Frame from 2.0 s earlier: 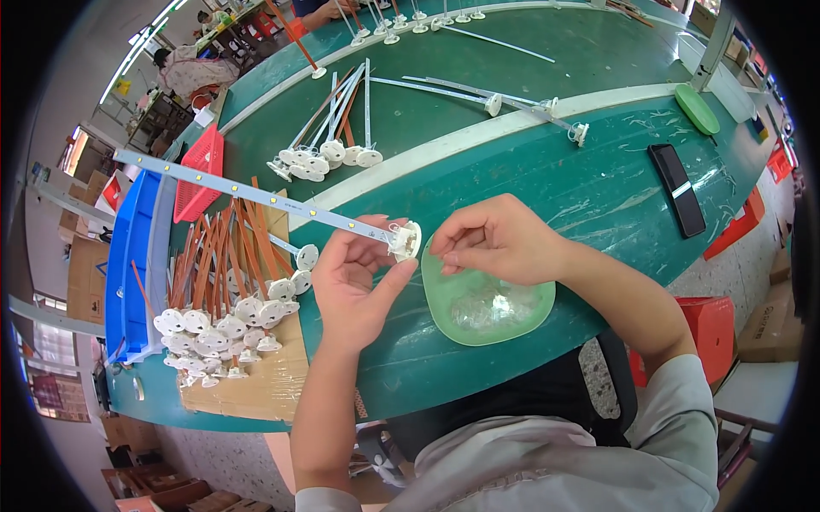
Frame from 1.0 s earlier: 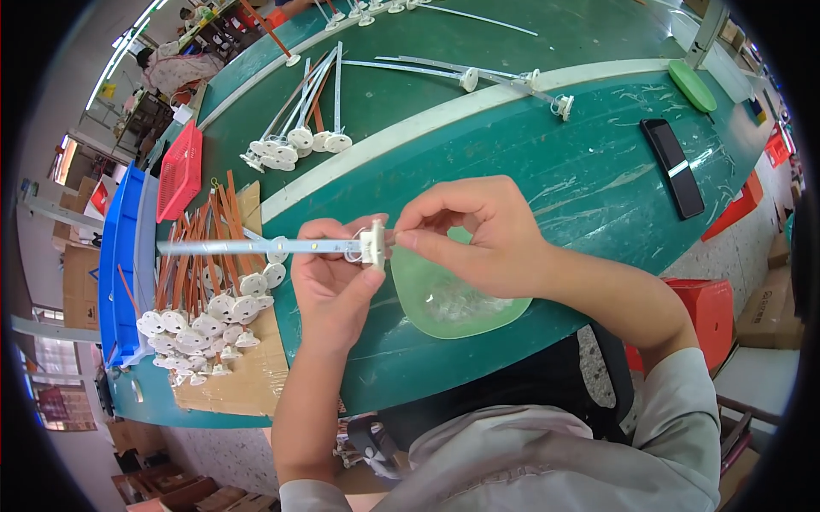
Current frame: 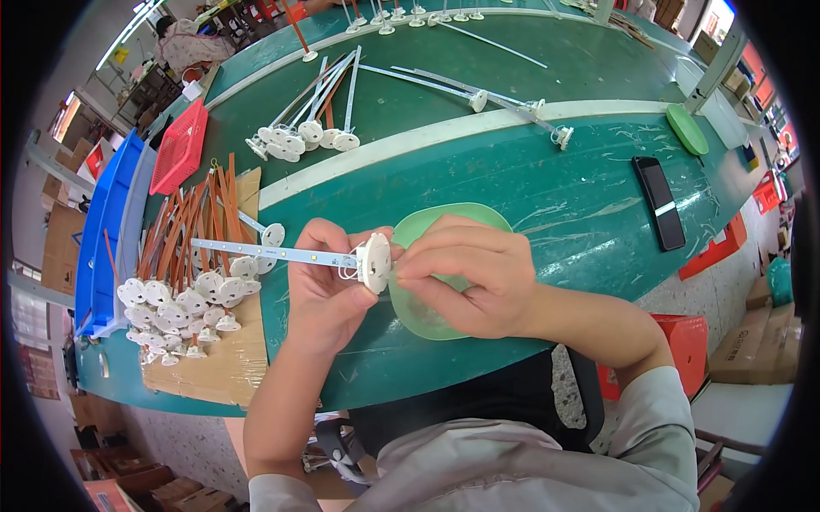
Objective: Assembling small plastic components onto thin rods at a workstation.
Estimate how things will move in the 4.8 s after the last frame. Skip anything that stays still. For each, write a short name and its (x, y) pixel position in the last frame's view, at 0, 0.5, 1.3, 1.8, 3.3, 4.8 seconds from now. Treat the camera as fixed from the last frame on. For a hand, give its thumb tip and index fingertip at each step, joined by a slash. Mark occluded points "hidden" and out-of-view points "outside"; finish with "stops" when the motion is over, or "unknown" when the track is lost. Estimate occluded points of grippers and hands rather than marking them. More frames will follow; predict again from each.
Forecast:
LED strip with round white base: (295, 255) (294, 241) (302, 231) (267, 228) hidden hidden
left hand: (369, 296)/(340, 246) (375, 286)/(345, 240) (371, 253)/(351, 232) (387, 258)/(362, 234) (114, 228)/(105, 221) (373, 251)/(374, 231)
right hand: (408, 284)/(405, 269) (405, 275)/(402, 264) (402, 256)/(402, 247) (407, 250)/(404, 245) (421, 287)/(404, 281) (403, 270)/(405, 260)

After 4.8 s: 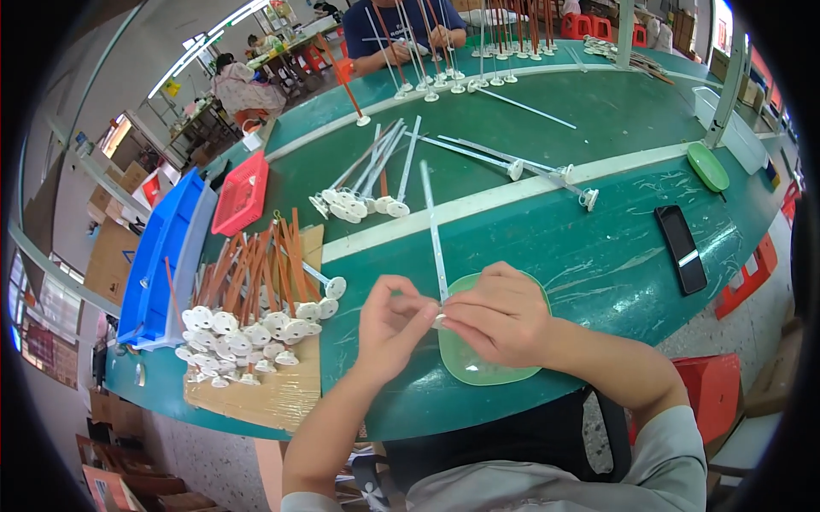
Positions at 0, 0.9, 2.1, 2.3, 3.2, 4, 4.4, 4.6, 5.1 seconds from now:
LED strip with round white base: (436, 243) (382, 227) (368, 216) (362, 215) (427, 212) (397, 219) (376, 217) (382, 221) (380, 223)
left hand: (425, 306)/(427, 289) (443, 334)/(447, 290) (434, 343)/(433, 293) (429, 329)/(426, 282) (448, 344)/(447, 288) (430, 316)/(422, 271) (427, 305)/(409, 261) (431, 307)/(412, 260) (434, 312)/(411, 260)
right hand: (449, 323)/(452, 314) (463, 317)/(454, 316) (464, 334)/(455, 323) (463, 315)/(459, 303) (457, 322)/(451, 315) (467, 262)/(464, 267) (489, 219)/(487, 229) (495, 222)/(498, 229) (482, 332)/(482, 316)

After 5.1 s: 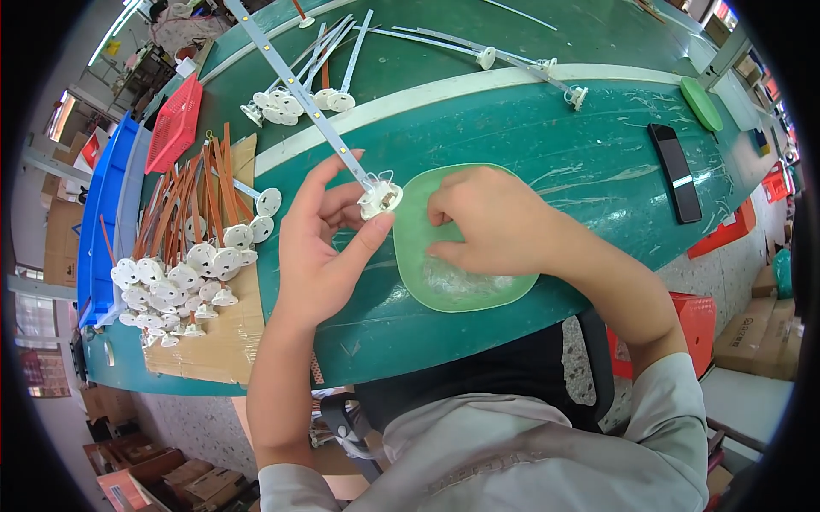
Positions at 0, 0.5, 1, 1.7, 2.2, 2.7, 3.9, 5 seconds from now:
LED strip with round white base: (310, 108) (309, 107) (307, 107) (228, 139) (256, 255) (247, 270) (228, 277) (254, 233)
right hand: (450, 243)/(449, 224) (453, 224)/(446, 220) (446, 235)/(440, 229) (444, 236)/(440, 232) (450, 266)/(436, 257) (440, 256)/(427, 244) (402, 250)/(393, 245) (410, 250)/(406, 238)

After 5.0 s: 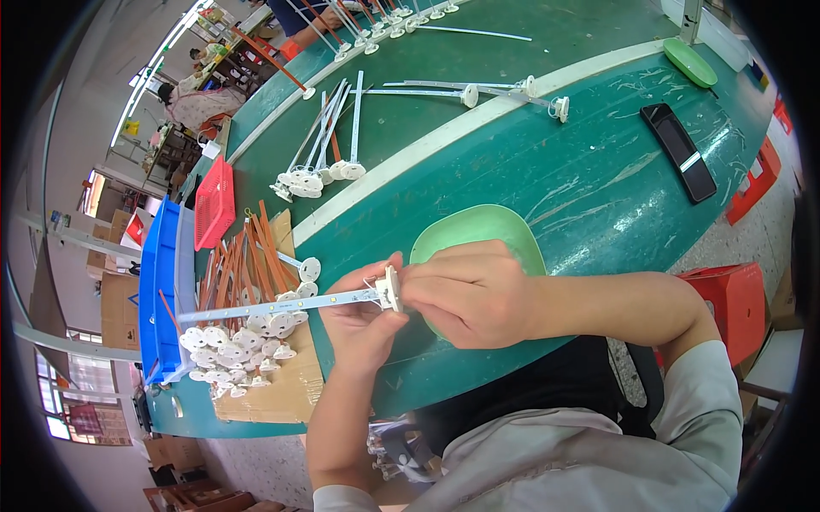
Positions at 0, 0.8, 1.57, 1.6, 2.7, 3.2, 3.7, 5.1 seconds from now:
LED strip with round white base: (295, 305) (204, 228) hidden hidden hidden hidden hidden hidden
LED strip with round white base: hidden hidden hidden hidden (377, 194) (348, 197) (339, 186) (308, 215)
left hand: (402, 321)/(374, 262) (322, 279)/(312, 247) (173, 323)/(167, 328) (166, 309)/(160, 314) (414, 263)/(403, 256) (420, 275)/(406, 273) (414, 274)/(400, 273) (411, 274)/(411, 255)
right hand: (421, 300)/(411, 293) (423, 263)/(412, 258) (434, 288)/(418, 292) (433, 289)/(415, 293) (419, 267)/(413, 249) (430, 268)/(422, 258) (428, 268)/(411, 263) (465, 303)/(460, 299)

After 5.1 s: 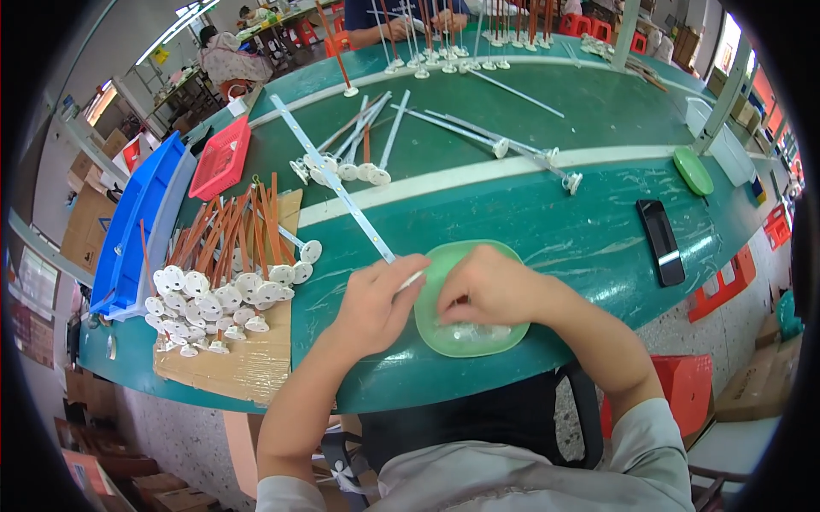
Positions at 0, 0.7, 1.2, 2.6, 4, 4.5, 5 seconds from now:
LED strip with round white base: (343, 195) (367, 213) (363, 216) (290, 223) (297, 305) (303, 299) (295, 237)
left hand: (417, 278)/(424, 261) (422, 286)/(422, 270) (424, 288)/(422, 270) (419, 284)/(395, 237) (409, 301)/(388, 248) (425, 307)/(410, 258) (424, 307)/(432, 270)
right hand: (454, 318)/(451, 314) (447, 285)/(442, 281) (447, 275)/(445, 269) (437, 270)/(436, 264) (428, 297)/(429, 288) (432, 297)/(429, 288) (435, 298)/(437, 292)

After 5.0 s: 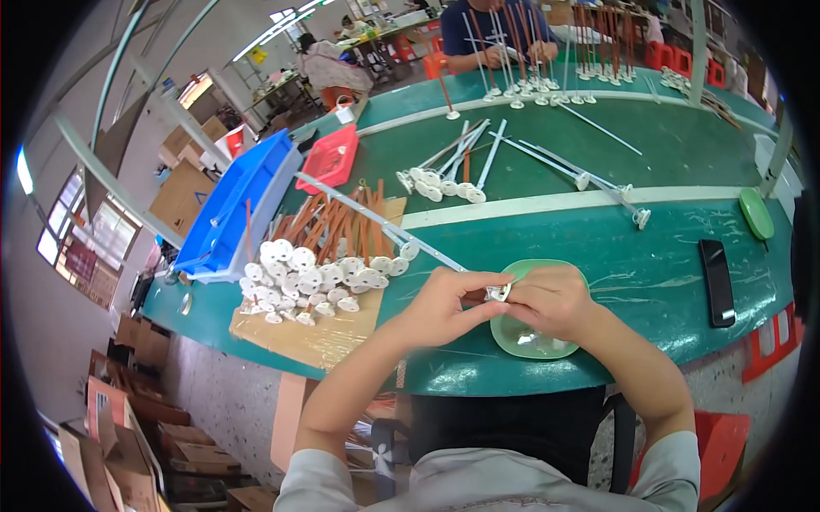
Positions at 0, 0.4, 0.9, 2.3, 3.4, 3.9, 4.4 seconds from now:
LED strip with round white base: hidden hidden hidden hidden (457, 165) (438, 173) (477, 200)
left hand: (499, 309)/(511, 280) (345, 254)/(349, 247) (295, 233)/(291, 218) (420, 171)/(410, 171) (481, 251)/(491, 231) (490, 304)/(500, 267) (483, 277)/(500, 254)
right hand: (509, 304)/(511, 298) (505, 299)/(518, 298) (503, 307)/(519, 306) (498, 318)/(519, 318) (510, 271)/(513, 255) (515, 299)/(514, 294) (513, 287)/(513, 275)

